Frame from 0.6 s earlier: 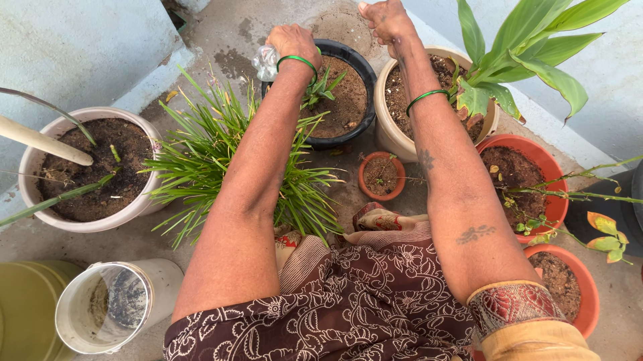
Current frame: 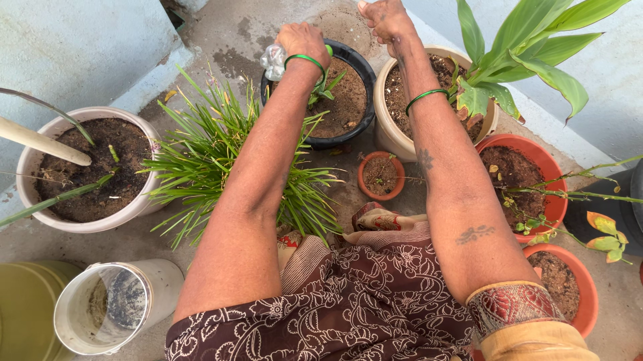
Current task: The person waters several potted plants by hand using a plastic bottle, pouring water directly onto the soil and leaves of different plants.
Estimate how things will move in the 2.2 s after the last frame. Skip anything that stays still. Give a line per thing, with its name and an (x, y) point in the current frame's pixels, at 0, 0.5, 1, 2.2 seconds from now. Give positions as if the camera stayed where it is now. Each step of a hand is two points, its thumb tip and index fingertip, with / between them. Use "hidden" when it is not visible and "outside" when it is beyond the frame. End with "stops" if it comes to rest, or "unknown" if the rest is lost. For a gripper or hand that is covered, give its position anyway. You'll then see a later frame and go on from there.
clear plastic bottle with green cap: (275, 59) (300, 64) (309, 63) (276, 59)
left hand: (320, 51)/(305, 48) (344, 56)/(328, 56) (353, 59)/(343, 50) (315, 56)/(305, 45)

